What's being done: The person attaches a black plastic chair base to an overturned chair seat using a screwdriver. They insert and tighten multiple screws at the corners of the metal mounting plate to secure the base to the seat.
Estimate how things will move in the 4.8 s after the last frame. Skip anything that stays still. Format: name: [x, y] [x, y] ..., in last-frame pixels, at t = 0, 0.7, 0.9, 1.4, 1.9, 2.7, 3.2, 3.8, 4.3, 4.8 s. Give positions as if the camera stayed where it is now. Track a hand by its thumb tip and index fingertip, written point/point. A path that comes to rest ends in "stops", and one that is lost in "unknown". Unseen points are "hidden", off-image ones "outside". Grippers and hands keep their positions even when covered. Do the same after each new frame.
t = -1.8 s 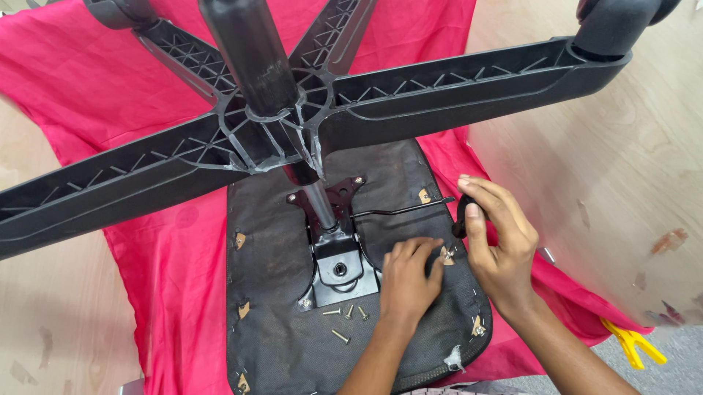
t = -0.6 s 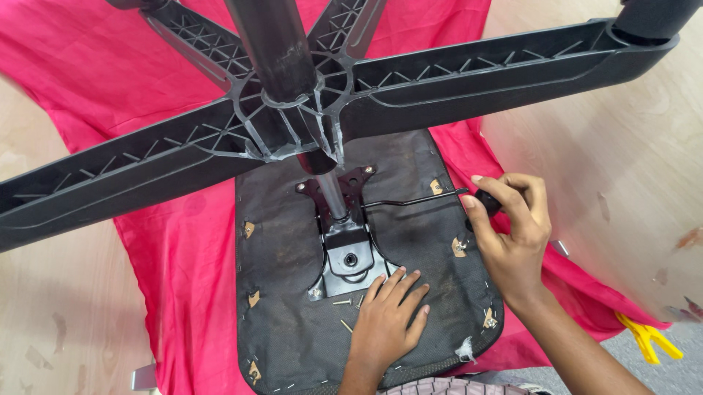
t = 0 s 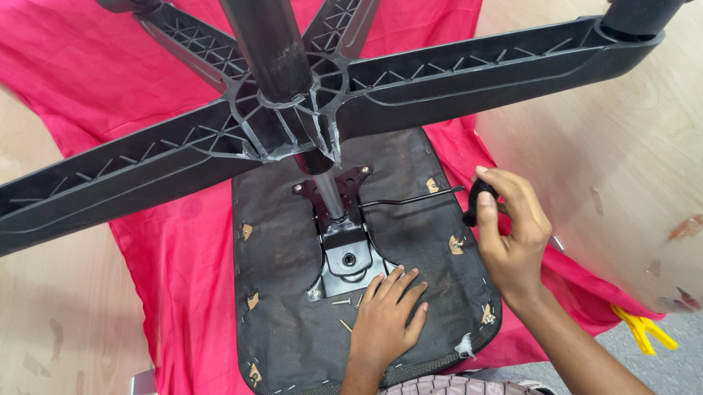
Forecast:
left hand: [425, 307]/[423, 285] [424, 307]/[422, 285] [423, 306]/[421, 284] [421, 306]/[420, 285] [418, 301]/[413, 275] [415, 295]/[406, 270] stops
right hand: [484, 191]/[482, 169] [488, 191]/[484, 168] [476, 194]/[476, 173] [478, 199]/[472, 179] [469, 194]/[468, 171] [467, 202]/[476, 177] [492, 200]/[489, 173] [459, 204]/[478, 181] [464, 195]/[473, 171] [484, 197]/[477, 173]

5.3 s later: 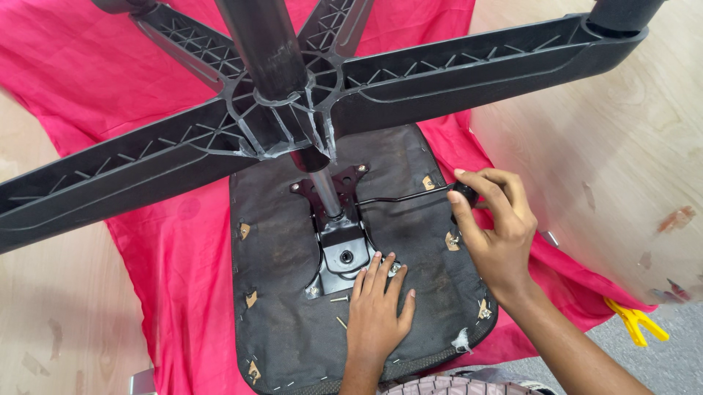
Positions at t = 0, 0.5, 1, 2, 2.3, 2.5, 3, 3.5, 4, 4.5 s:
right hand: [455, 193]/[462, 171] [457, 190]/[464, 171] [484, 193]/[479, 163] [466, 189]/[463, 164] [458, 188]/[471, 168] [465, 186]/[470, 163] [457, 188]/[475, 168] [473, 190]/[469, 164] [458, 192]/[471, 166] [461, 194]/[462, 172]

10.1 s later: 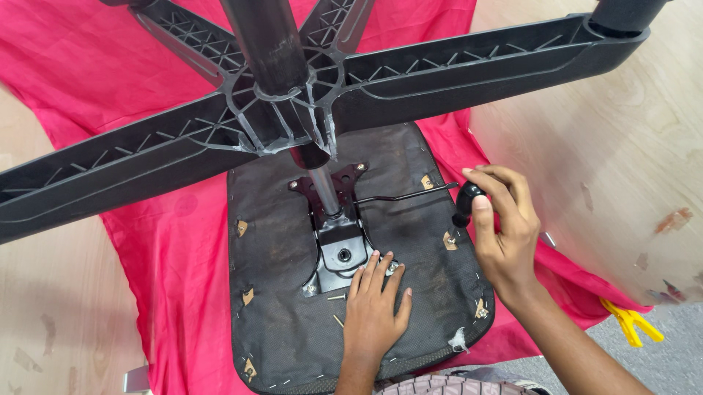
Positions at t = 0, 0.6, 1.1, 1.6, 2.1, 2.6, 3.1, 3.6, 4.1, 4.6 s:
right hand: [477, 195]/[470, 173] [462, 195]/[472, 174] [474, 194]/[471, 171] [477, 194]/[473, 174] [458, 199]/[466, 179] [465, 194]/[461, 172] [466, 199]/[460, 177] [452, 204]/[461, 181] [458, 196]/[469, 172] [456, 198]/[470, 180]

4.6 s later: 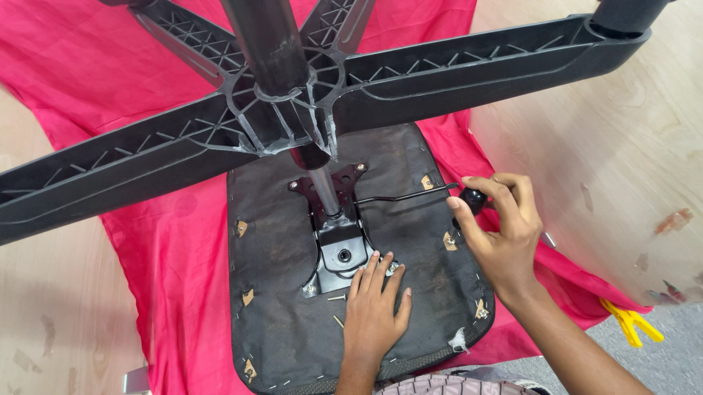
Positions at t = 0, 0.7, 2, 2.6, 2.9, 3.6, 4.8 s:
left hand: [406, 290]/[399, 267] [407, 291]/[400, 267] [398, 287]/[381, 253] [385, 277]/[348, 249] stops
right hand: [457, 199]/[471, 180] [459, 198]/[470, 179] [461, 198]/[474, 179] [468, 202]/[465, 180] [471, 198]/[469, 177] [462, 203]/[472, 182] [472, 198]/[472, 176]

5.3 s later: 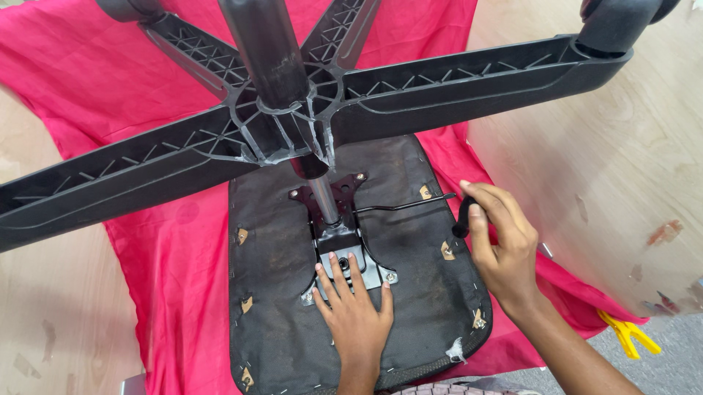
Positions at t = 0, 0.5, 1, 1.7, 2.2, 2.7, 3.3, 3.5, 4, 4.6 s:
right hand: [474, 204]/[466, 182] [459, 212]/[466, 193] [468, 210]/[463, 193] [470, 206]/[468, 192] [465, 206]/[460, 194] [473, 214]/[466, 193] [461, 211]/[467, 193] [472, 206]/[466, 183] [465, 207]/[469, 190] [464, 205]/[466, 179]

